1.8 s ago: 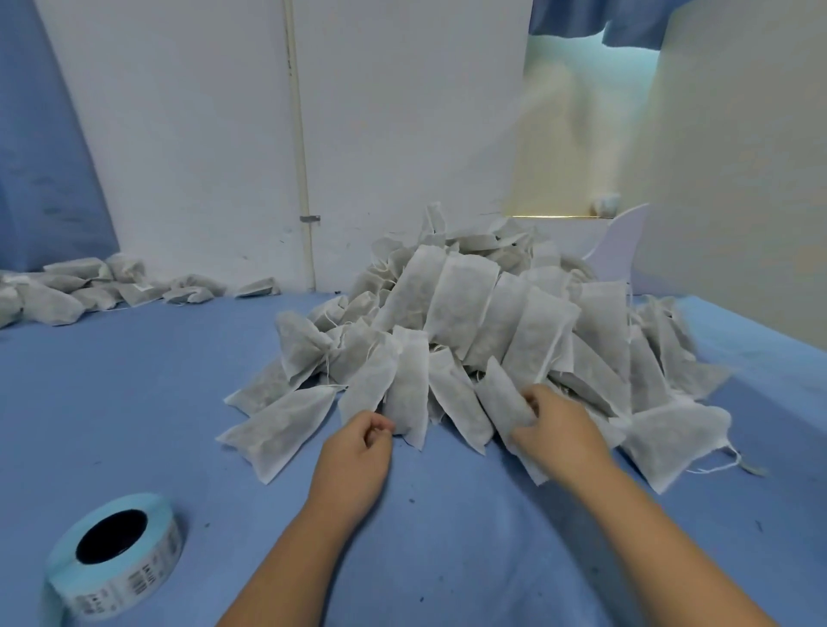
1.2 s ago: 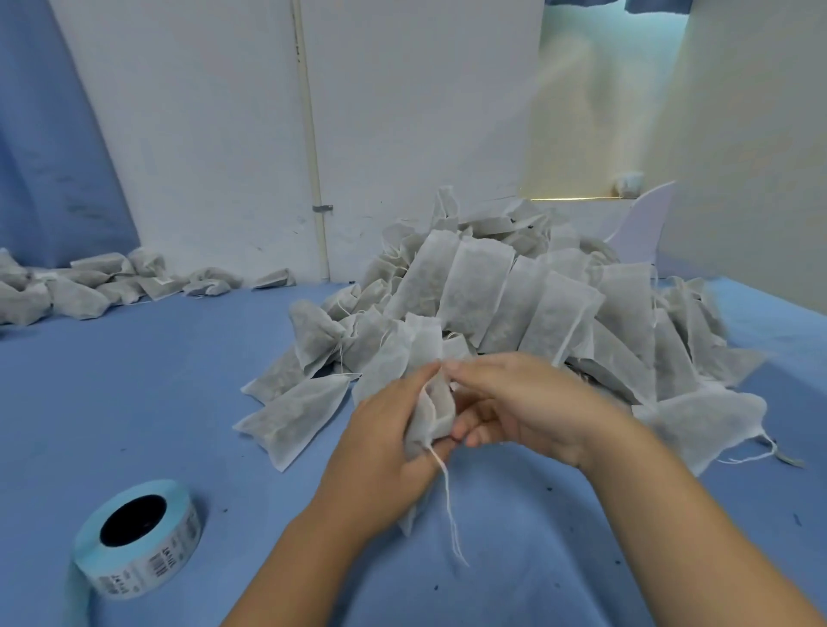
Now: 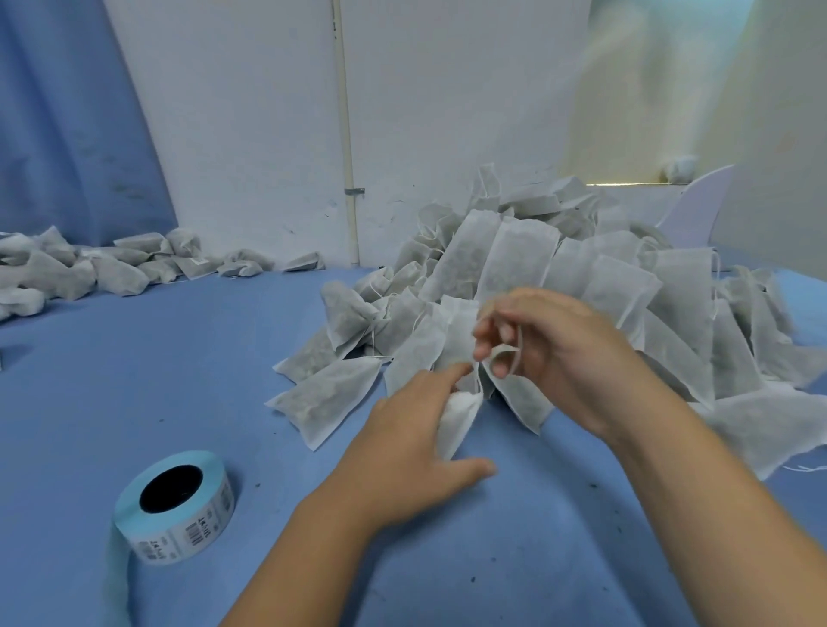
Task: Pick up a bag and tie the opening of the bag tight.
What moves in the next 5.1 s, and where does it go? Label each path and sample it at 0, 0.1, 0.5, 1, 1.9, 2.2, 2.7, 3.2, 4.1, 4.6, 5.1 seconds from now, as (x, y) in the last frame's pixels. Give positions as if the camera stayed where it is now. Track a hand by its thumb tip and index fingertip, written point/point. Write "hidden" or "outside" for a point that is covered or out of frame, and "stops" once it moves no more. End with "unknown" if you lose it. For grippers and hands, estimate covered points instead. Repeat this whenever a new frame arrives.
white drawstring sachet bag: (452, 427) (450, 414) (413, 488) (443, 478) (430, 510) (442, 502) (448, 514) (419, 515) (407, 517) (394, 529) (390, 529)
left hand: (496, 464)/(483, 376) (515, 440)/(486, 366) (475, 346)/(496, 393) (464, 342)/(463, 380) (496, 397)/(518, 422) (463, 374)/(484, 396) (463, 362)/(461, 393) (460, 395)/(455, 413) (469, 394)/(466, 421) (470, 404)/(462, 437) (478, 421)/(468, 439)
right hand: (482, 310)/(506, 342) (463, 311)/(472, 343) (521, 314)/(538, 345) (526, 328)/(531, 355) (487, 366)/(488, 369) (484, 368)/(480, 345) (460, 353)/(446, 383) (466, 393)/(465, 407) (458, 407)/(446, 385) (467, 419)/(450, 423) (471, 419)/(478, 434)

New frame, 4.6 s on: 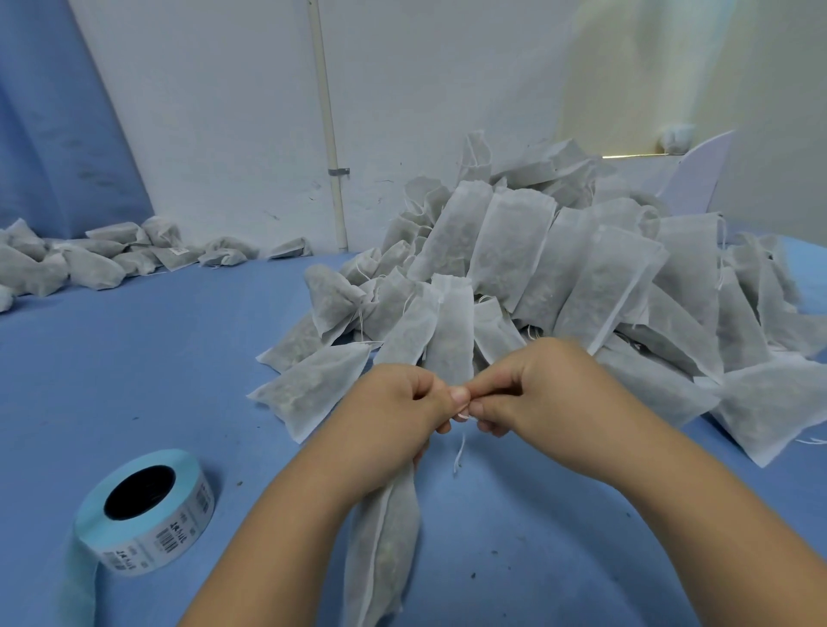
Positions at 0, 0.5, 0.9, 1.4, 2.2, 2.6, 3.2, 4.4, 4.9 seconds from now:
white drawstring sachet bag: (384, 527) (379, 527) (370, 525) (365, 525) (369, 520) (371, 527) (370, 521) (370, 508) (355, 505)
left hand: (465, 387)/(457, 423) (474, 405)/(464, 425) (475, 407)/(450, 422) (482, 404)/(454, 416) (470, 403)/(456, 405) (462, 399)/(455, 407) (464, 398)/(460, 410) (446, 369)/(447, 400) (424, 360)/(433, 391)
right hand: (462, 403)/(443, 409) (466, 403)/(474, 419) (466, 412)/(476, 412) (473, 411)/(469, 414) (460, 398)/(463, 405) (456, 403)/(454, 408) (458, 403)/(464, 412) (450, 426)/(428, 398) (515, 384)/(512, 395)

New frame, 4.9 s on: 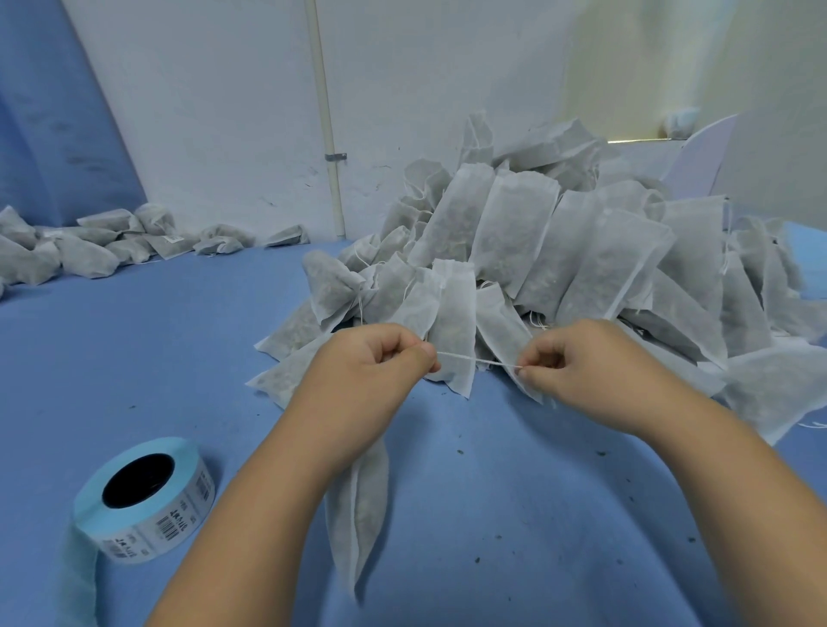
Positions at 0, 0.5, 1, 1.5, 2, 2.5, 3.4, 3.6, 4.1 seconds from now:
white drawstring sachet bag: (358, 491) (361, 503) (390, 489) (385, 508) (405, 489) (399, 504) (387, 516) (387, 518) (407, 522)
left hand: (427, 345)/(437, 376) (439, 351)/(456, 380) (455, 340)/(459, 364) (477, 376)/(478, 411) (444, 354)/(447, 375) (424, 364)/(425, 384) (443, 381)/(447, 404) (461, 382)/(454, 408) (473, 374)/(466, 395)
right hand: (518, 370)/(516, 381) (456, 368)/(456, 381) (463, 380)/(469, 396) (471, 362)/(465, 364) (450, 363)/(447, 374) (464, 354)/(471, 355) (456, 384)/(460, 397) (454, 398)/(469, 396) (472, 384)/(478, 390)

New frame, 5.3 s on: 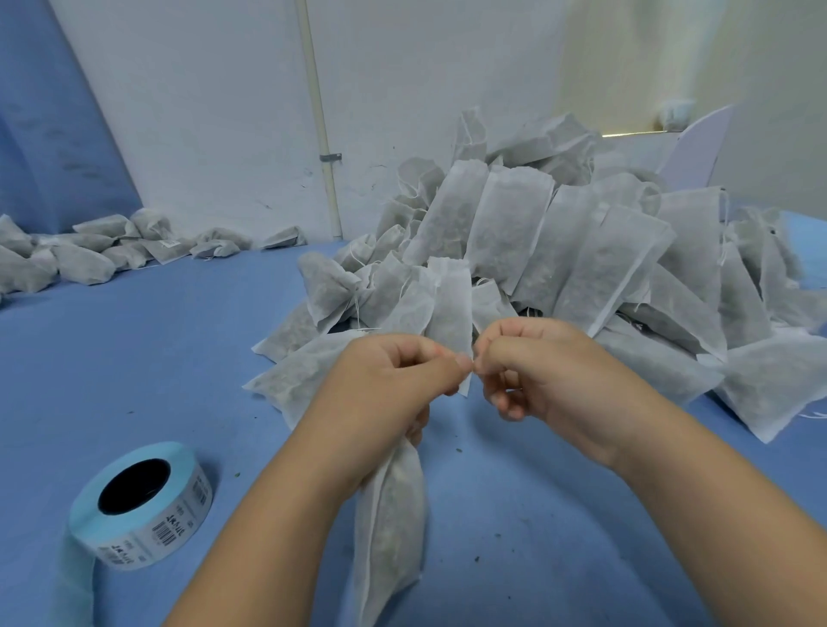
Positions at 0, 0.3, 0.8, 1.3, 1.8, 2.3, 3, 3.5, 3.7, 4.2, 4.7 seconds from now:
white drawstring sachet bag: (392, 507) (411, 512) (410, 516) (402, 518) (382, 527) (385, 525) (377, 525) (374, 522) (374, 523) (379, 522) (382, 519)
left hand: (468, 361)/(462, 386) (467, 363)/(454, 387) (465, 348)/(428, 366) (463, 365)/(452, 388) (461, 387)/(451, 405) (457, 374)/(456, 401) (461, 374)/(456, 404) (469, 405)/(455, 407) (476, 407)/(459, 408) (472, 403)/(461, 410) (471, 402)/(456, 402)
right hand: (477, 373)/(483, 373) (470, 398)/(481, 404) (462, 360)/(487, 357) (480, 376)/(481, 366) (460, 383)/(441, 396) (474, 369)/(451, 362) (453, 381)/(454, 393) (463, 387)/(457, 383) (462, 391)/(467, 389) (454, 378)/(451, 385) (455, 385)/(460, 398)

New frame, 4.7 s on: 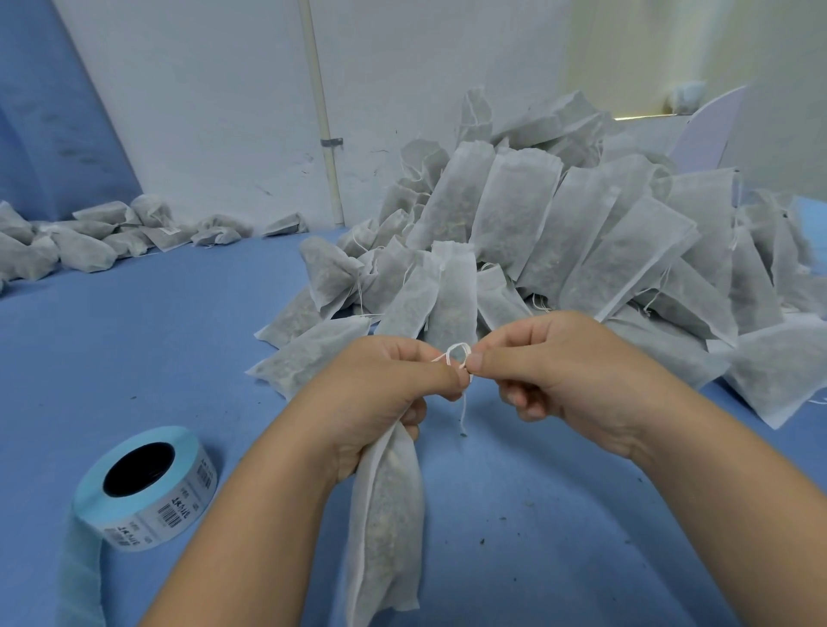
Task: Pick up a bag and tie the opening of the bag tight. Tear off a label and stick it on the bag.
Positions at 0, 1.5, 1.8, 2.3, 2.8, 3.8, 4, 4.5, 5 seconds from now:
white drawstring sachet bag: (388, 502) (385, 500) (391, 504) (373, 505) (377, 488) (434, 404) (437, 400) (395, 374) (13, 403)
left hand: (477, 386)/(462, 385) (476, 376)/(453, 398) (461, 387)/(463, 408) (434, 410)/(413, 409) (433, 412)/(434, 400) (436, 355)/(448, 369) (444, 359)/(468, 371) (412, 389)/(425, 372) (25, 411)/(46, 384)
right hand: (460, 369)/(465, 382) (472, 368)/(475, 383) (496, 395)/(500, 406) (525, 393)/(523, 404) (538, 348)/(539, 362) (463, 417)/(460, 424) (464, 416)/(460, 420) (459, 405)/(431, 400) (183, 569)/(156, 595)

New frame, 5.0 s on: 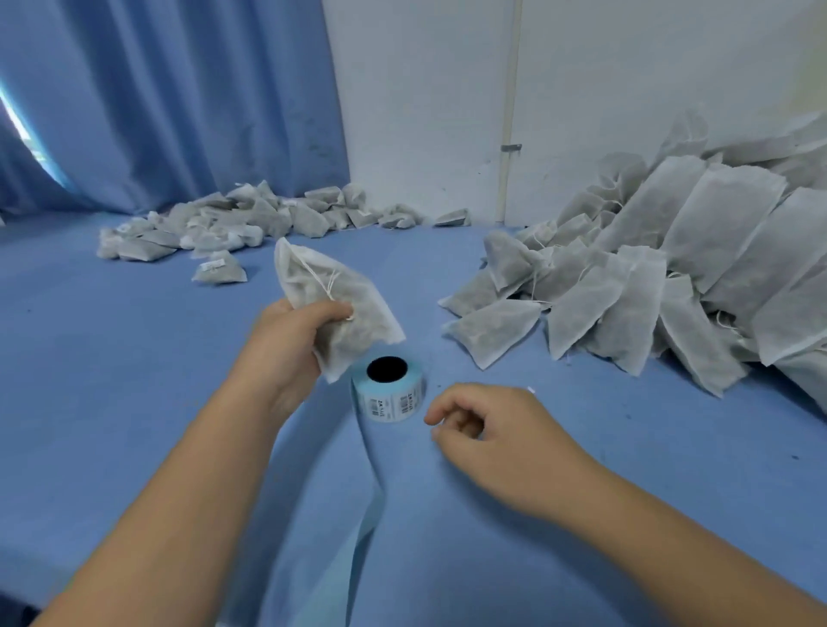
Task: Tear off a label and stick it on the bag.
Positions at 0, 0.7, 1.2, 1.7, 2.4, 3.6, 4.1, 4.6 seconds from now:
white drawstring sachet bag: (340, 308) (339, 310) (413, 312) (414, 310) (350, 389) (320, 444) (372, 466) (373, 459)
blue roll of barcode labels: (389, 388) (388, 386) (405, 392) (399, 391) (399, 383) (382, 382) (384, 369) (385, 364)
left hand: (347, 314)/(353, 301) (350, 308)/(354, 298) (412, 322)/(409, 306) (411, 318)/(396, 325) (338, 397)/(365, 375) (308, 438)/(336, 397) (396, 438)/(403, 432) (403, 433)/(400, 438)
right hand: (435, 430)/(427, 436) (422, 426)/(426, 420) (446, 419)/(445, 408) (437, 394)/(431, 384) (434, 413)/(434, 406) (397, 414)/(398, 402) (394, 404)/(386, 393) (390, 422)/(386, 420)

